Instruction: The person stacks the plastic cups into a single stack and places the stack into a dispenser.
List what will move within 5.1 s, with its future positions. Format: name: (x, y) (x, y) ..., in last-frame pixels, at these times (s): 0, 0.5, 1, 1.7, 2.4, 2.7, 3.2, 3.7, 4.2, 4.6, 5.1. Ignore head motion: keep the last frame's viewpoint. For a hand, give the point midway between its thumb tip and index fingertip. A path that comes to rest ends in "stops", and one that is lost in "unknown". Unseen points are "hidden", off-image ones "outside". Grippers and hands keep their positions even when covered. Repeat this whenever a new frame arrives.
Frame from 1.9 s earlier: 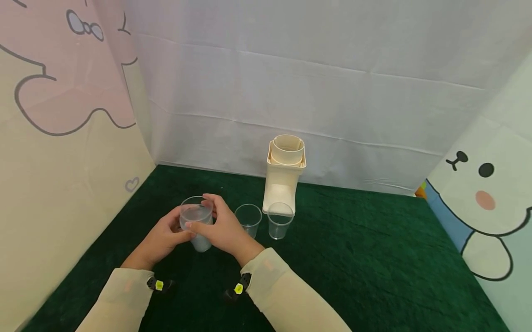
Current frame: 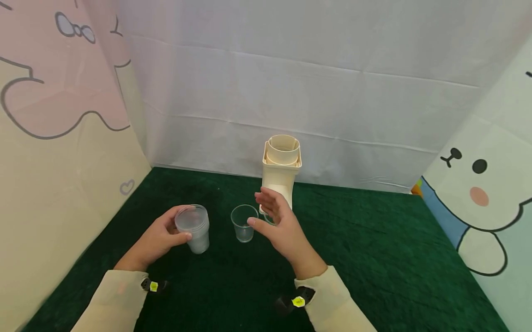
right hand: (254, 203) (278, 199) (293, 200) (288, 204) (281, 210) (278, 211) (275, 214) (273, 215) (274, 213) (277, 209) (275, 205)

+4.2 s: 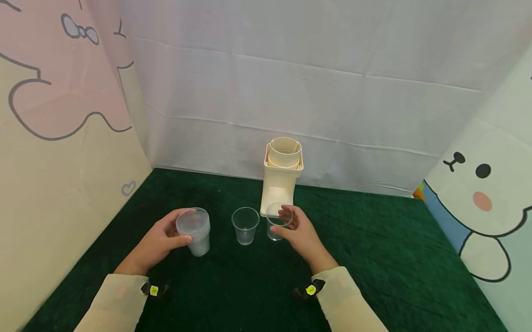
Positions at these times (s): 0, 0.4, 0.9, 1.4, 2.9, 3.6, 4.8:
clear plastic cup: (278, 221) (280, 218) (279, 214) (265, 207) (218, 205) (203, 201) (196, 207)
right hand: (275, 215) (278, 211) (276, 208) (262, 201) (215, 200) (201, 192) (191, 197)

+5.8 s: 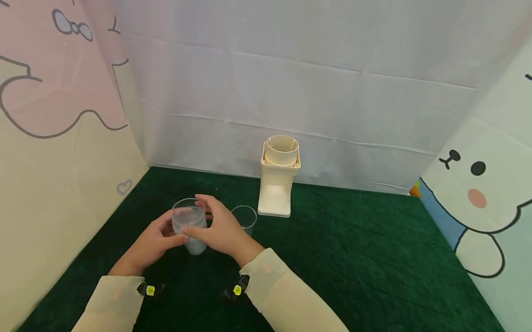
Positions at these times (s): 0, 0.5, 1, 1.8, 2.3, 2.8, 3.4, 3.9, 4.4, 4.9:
right hand: (187, 210) (189, 213) (190, 217) (191, 216) (199, 210) (217, 208) (241, 204) (246, 205) (240, 213) (242, 214)

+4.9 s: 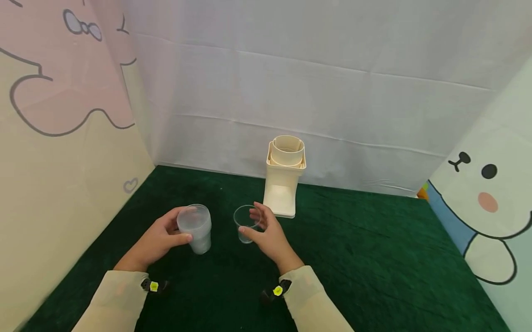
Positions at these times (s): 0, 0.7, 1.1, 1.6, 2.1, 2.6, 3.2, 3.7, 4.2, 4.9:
clear plastic cup: (247, 224) (245, 222) (246, 224) (241, 220) (228, 216) (206, 206) (188, 201) (186, 204) (191, 208) (194, 218)
right hand: (246, 213) (245, 212) (245, 212) (241, 208) (227, 203) (204, 195) (185, 188) (183, 192) (188, 194) (193, 205)

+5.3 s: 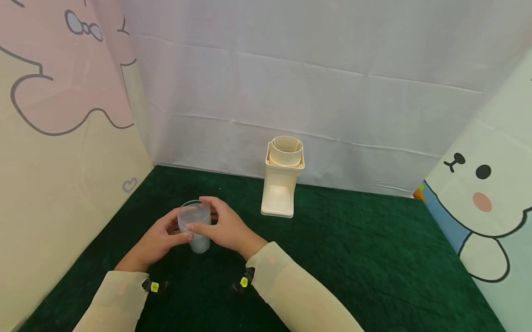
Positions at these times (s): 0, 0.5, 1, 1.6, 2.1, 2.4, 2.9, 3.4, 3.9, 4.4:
stack of clear plastic cups: (196, 230) (196, 228) (196, 228) (194, 227) (195, 228) (198, 225) (209, 222) (236, 223) (263, 217) (277, 194)
left hand: (191, 221) (191, 220) (191, 221) (186, 219) (184, 217) (187, 214) (197, 211) (227, 211) (255, 203) (269, 180)
right hand: (193, 210) (193, 213) (194, 212) (197, 213) (197, 214) (199, 212) (211, 208) (240, 209) (266, 203) (280, 178)

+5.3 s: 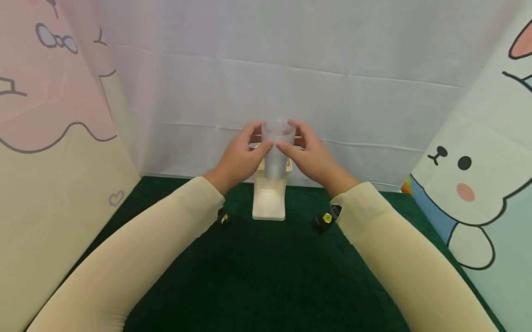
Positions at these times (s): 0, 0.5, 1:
stack of clear plastic cups: (277, 148) (278, 133) (276, 121)
left hand: (269, 132) (268, 112) (267, 100)
right hand: (281, 131) (281, 112) (278, 99)

